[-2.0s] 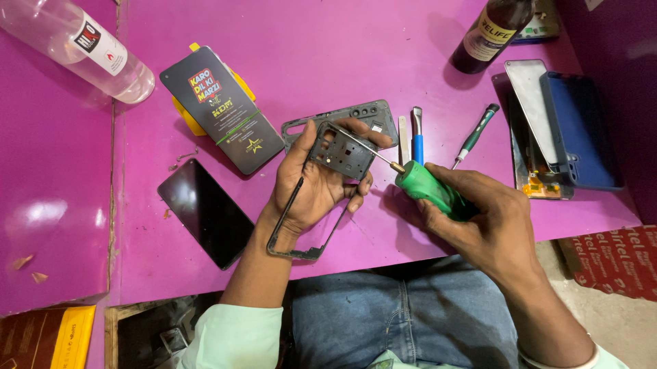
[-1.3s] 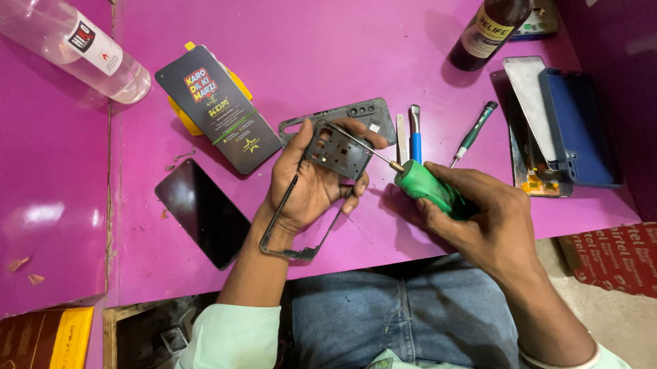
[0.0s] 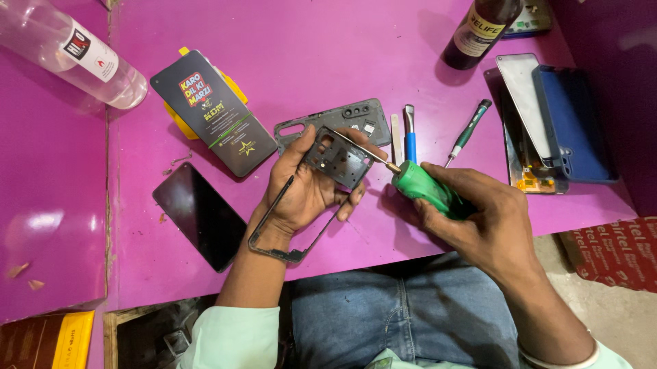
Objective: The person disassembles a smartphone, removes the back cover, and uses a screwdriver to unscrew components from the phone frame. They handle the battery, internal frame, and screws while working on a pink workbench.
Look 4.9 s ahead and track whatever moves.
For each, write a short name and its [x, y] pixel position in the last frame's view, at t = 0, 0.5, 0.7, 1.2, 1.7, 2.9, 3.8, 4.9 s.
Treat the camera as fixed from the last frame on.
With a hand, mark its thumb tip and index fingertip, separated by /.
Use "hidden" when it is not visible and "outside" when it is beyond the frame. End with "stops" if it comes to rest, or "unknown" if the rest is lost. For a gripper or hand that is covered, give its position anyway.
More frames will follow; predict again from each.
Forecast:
left hand: [304, 124]/[362, 140] [290, 118]/[351, 130] [298, 123]/[358, 135] [302, 125]/[357, 141] [302, 122]/[358, 140] [292, 120]/[364, 133] stops

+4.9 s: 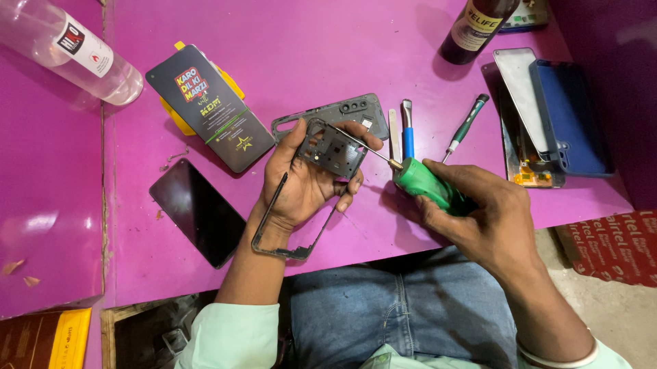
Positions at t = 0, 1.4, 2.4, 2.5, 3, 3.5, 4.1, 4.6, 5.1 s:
black plastic phone midframe: [328, 155] [313, 148] [322, 154] [323, 155] [328, 157] [336, 157] [326, 154] [319, 148] [318, 151]
green electric screwdriver tool: [420, 181] [419, 182] [419, 183] [419, 182] [419, 182] [420, 182] [419, 182] [479, 240] [489, 305]
left hand: [295, 116]/[362, 131] [274, 110]/[343, 119] [286, 115]/[358, 128] [290, 115]/[360, 129] [296, 118]/[363, 131] [305, 119]/[369, 133] [291, 115]/[360, 128] [282, 115]/[353, 113] [281, 118]/[355, 120]
right hand: [422, 203]/[428, 161] [420, 203]/[428, 162] [421, 204]/[427, 164] [420, 204]/[426, 163] [421, 204]/[428, 161] [421, 205]/[429, 163] [420, 203]/[428, 161] [465, 250]/[471, 202] [499, 368]/[487, 350]

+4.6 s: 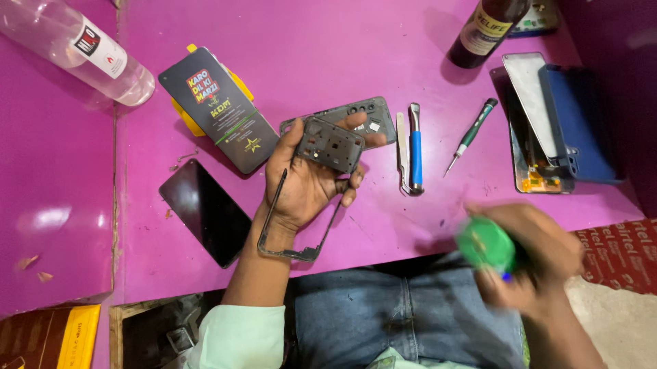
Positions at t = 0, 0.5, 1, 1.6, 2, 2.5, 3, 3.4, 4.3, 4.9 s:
green electric screwdriver tool: [486, 245] [495, 311] [498, 302] [501, 293] [502, 288] [543, 236] [536, 233] [541, 231] [512, 226] [447, 225]
right hand: [472, 255]/[478, 206] outside/[493, 357] outside outside [515, 300]/[503, 262] [536, 255]/[552, 225] [529, 252]/[546, 225] [534, 252]/[557, 225] [506, 246]/[530, 212] [444, 247]/[458, 209]

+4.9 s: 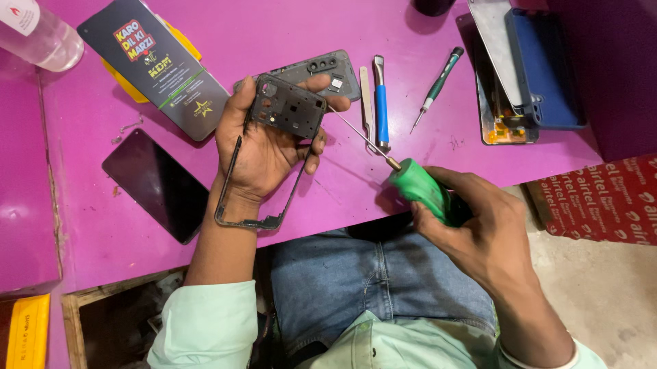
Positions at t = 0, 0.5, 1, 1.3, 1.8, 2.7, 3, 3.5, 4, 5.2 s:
black plastic phone midframe: [286, 115] [285, 111] [287, 111] [290, 114] [287, 114] [297, 121] [300, 121] [304, 122] [301, 118] [261, 93]
green electric screwdriver tool: [418, 186] [416, 292] [483, 299] [430, 217] [413, 182] [420, 168] [408, 161] [397, 156] [392, 171] [395, 177]
left hand: [240, 77]/[323, 85] [238, 76]/[319, 80] [242, 75]/[323, 80] [242, 77]/[325, 82] [238, 78]/[324, 81] [256, 82]/[338, 97] [261, 82]/[330, 77] [266, 85]/[328, 89] [268, 87]/[319, 78] [205, 88]/[264, 45]
right hand: [415, 208]/[428, 169] [422, 316]/[397, 266] [455, 315]/[447, 283] [424, 246]/[436, 198] [411, 205]/[421, 161] [420, 196]/[429, 147] [410, 189]/[416, 138] [403, 184]/[404, 132] [392, 204]/[400, 148] [394, 198]/[402, 159]

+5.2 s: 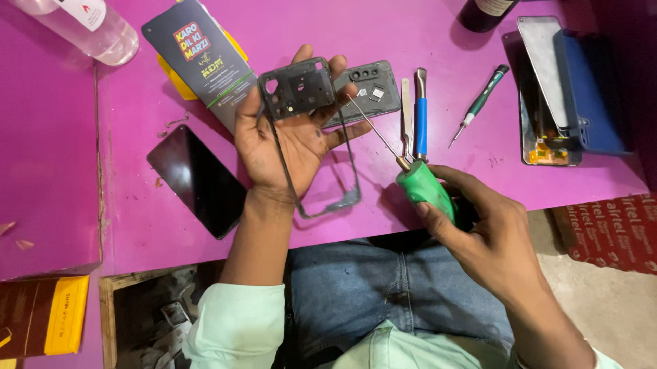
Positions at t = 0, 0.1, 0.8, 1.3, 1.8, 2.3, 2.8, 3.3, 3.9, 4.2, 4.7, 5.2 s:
black plastic phone midframe: [300, 97] [301, 102] [310, 105] [309, 104] [313, 108] [318, 111] [323, 110] [317, 107] [314, 108] [314, 108] [310, 105] [308, 105]
green electric screwdriver tool: [424, 189] [423, 191] [414, 191] [414, 190] [404, 191] [391, 190] [387, 189] [389, 187] [389, 185] [389, 186] [387, 187] [384, 189]
left hand: [248, 90]/[307, 51] [247, 93]/[311, 53] [261, 90]/[323, 63] [261, 90]/[323, 61] [268, 93]/[331, 69] [273, 96]/[339, 73] [314, 105]/[340, 63] [345, 110]/[337, 62] [348, 114]/[335, 63] [348, 115]/[334, 63] [346, 113]/[327, 60] [344, 114]/[321, 57]
right hand: [422, 210]/[432, 171] [422, 211]/[432, 171] [414, 213]/[423, 174] [412, 212]/[422, 175] [402, 214]/[416, 176] [390, 212]/[401, 174] [386, 210]/[395, 174] [386, 207]/[399, 169] [386, 206]/[399, 168] [386, 205]/[397, 169] [382, 206]/[395, 170] [380, 209]/[392, 172]

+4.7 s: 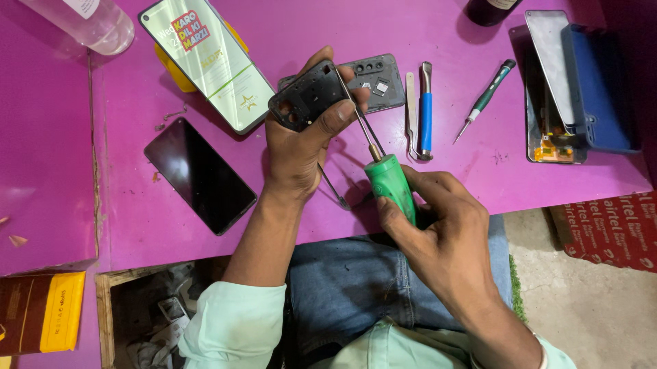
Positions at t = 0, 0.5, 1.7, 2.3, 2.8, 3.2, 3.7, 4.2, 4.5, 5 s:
black plastic phone midframe: [312, 99] [310, 99] [317, 99] [306, 99] [306, 97] [336, 118] [355, 143] stops
green electric screwdriver tool: [389, 183] [386, 185] [493, 160] [513, 165] [518, 165] [491, 172] [424, 204] [425, 199] stops
left hand: [349, 108]/[329, 53] [347, 108]/[323, 49] [282, 88]/[307, 43] [257, 83]/[296, 40] [258, 85]/[297, 38] [300, 83]/[359, 67] [333, 96]/[395, 109] stops
right hand: [384, 203]/[397, 167] [382, 206]/[394, 168] [485, 166]/[499, 143] [491, 167]/[500, 164] [494, 167]/[502, 167] [475, 192]/[490, 153] [427, 230]/[432, 178] [426, 228]/[432, 173] stops

